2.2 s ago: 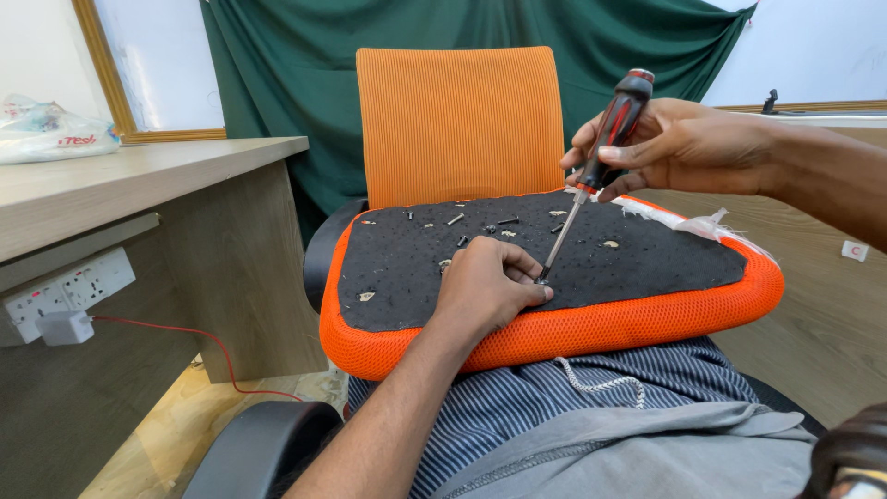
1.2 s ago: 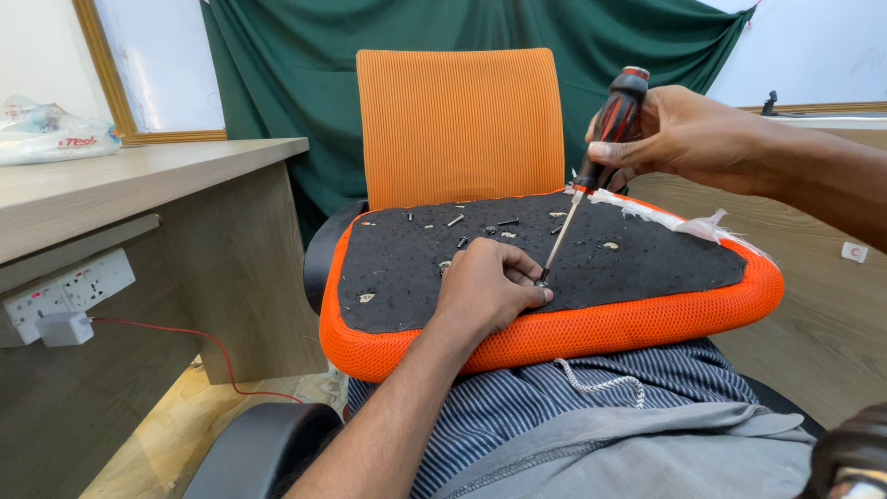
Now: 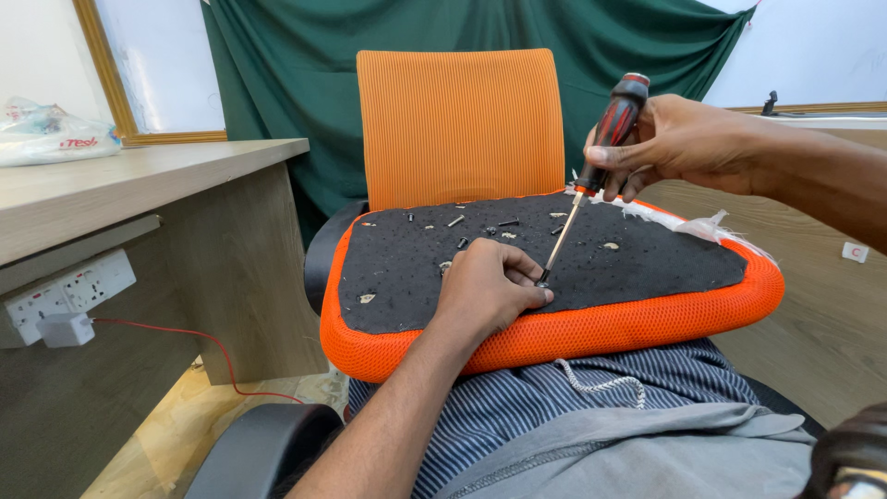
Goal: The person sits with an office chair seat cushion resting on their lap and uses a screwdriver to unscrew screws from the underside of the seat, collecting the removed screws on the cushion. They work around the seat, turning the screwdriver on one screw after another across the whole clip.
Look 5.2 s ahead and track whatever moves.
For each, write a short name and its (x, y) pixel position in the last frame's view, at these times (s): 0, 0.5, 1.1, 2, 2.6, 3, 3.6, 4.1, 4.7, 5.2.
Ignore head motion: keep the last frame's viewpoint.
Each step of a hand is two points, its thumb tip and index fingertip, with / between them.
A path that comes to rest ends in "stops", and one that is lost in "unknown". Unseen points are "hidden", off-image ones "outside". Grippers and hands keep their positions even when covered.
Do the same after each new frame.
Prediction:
right hand: (590, 157)/(594, 167) (598, 160)/(588, 168) (595, 152)/(584, 149) (590, 158)/(588, 163) (606, 153)/(588, 148) (607, 156)/(590, 154) (591, 152)/(593, 163) (598, 150)/(591, 155) (591, 146)/(594, 150) (600, 137)/(588, 136)

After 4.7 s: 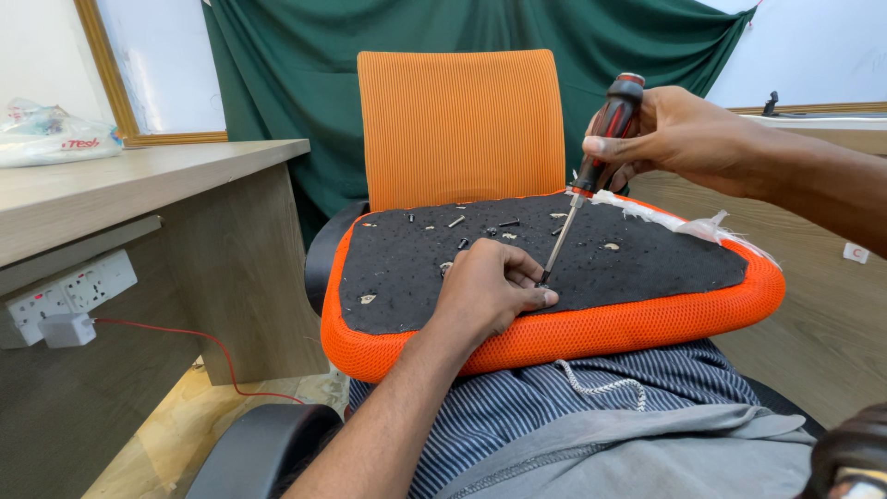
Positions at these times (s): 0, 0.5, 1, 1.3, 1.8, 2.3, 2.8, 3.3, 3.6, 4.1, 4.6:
right hand: (592, 146)/(594, 149) (601, 137)/(588, 135) (603, 143)/(594, 136) (601, 145)/(584, 133) (601, 148)/(593, 131) (587, 139)/(597, 128) (584, 149)/(570, 145) (595, 159)/(586, 147) (591, 146)/(575, 143) (594, 151)/(590, 145) (591, 151)/(596, 151)

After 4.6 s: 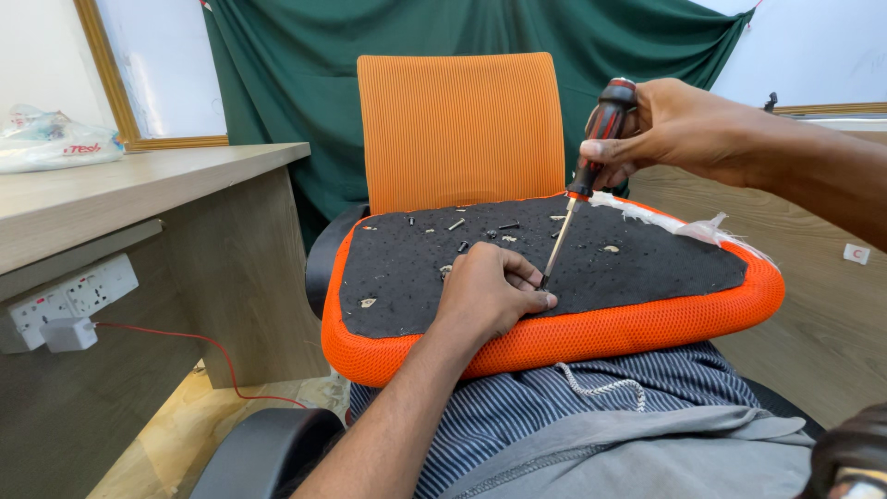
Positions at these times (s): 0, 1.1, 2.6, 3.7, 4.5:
right hand: (589, 154)/(594, 154) (605, 139)/(586, 136) (594, 127)/(604, 132) (598, 138)/(588, 129) (598, 130)/(594, 127)

